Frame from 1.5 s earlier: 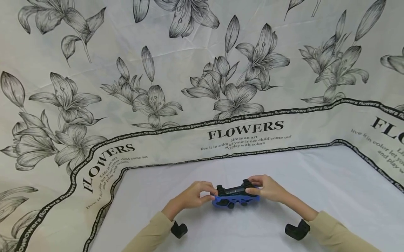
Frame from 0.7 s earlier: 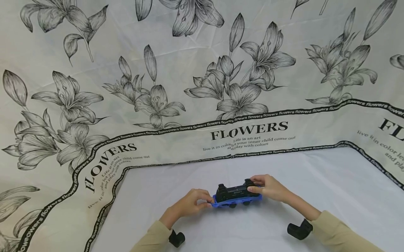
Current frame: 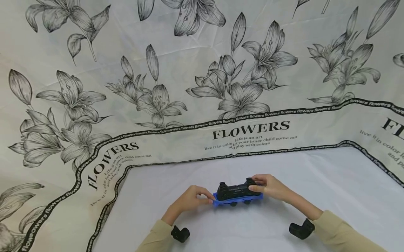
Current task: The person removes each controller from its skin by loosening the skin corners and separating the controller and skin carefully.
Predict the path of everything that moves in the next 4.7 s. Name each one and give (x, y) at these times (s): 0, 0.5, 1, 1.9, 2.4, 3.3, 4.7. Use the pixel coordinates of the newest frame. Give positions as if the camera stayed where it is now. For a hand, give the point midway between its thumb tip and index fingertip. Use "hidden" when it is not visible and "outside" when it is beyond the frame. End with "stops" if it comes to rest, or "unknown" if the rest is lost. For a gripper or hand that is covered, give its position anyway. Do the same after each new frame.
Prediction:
left hand: (221, 200) (221, 193) (222, 192) (231, 183) (229, 183) stops

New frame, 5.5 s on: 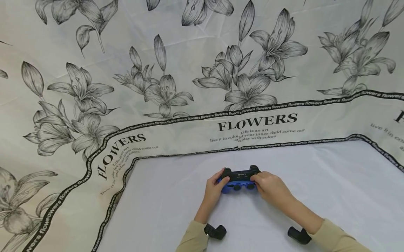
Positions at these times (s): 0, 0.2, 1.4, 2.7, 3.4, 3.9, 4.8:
blue silicone controller skin: (242, 184) (241, 184) (240, 185) (238, 189) (240, 187) (234, 186) (233, 187)
right hand: (260, 181) (261, 182) (257, 184) (260, 191) (256, 189) (244, 187) (243, 184)

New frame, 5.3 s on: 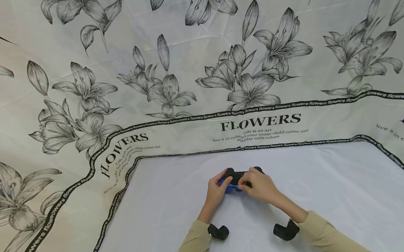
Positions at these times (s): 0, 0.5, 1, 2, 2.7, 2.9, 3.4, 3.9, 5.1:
black game controller: (240, 177) (241, 179) (245, 178) (245, 179) (246, 181) (246, 181) (247, 184) (246, 182) (246, 181)
blue silicone controller skin: (234, 188) (235, 191) (237, 190) (245, 190) stops
left hand: (235, 172) (236, 172) (236, 173) (234, 177) (230, 179) (230, 180) stops
right hand: (246, 187) (245, 193) (248, 194) (274, 173) (274, 181) stops

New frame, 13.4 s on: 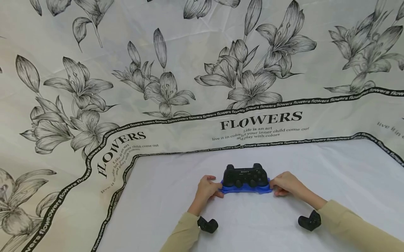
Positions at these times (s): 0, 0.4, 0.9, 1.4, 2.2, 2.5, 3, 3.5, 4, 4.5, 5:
blue silicone controller skin: (246, 188) (246, 188) (246, 188) (246, 190) (248, 188) (248, 190) (246, 185) (245, 179) (246, 180) (246, 182) (246, 186)
left hand: (225, 181) (227, 181) (229, 182) (229, 184) (231, 182) (231, 186) (232, 189) (230, 181) (232, 181) (233, 183) (232, 188)
right hand: (278, 188) (279, 187) (277, 188) (275, 182) (274, 183) (275, 184) (274, 182) (273, 178) (273, 179) (273, 181) (272, 185)

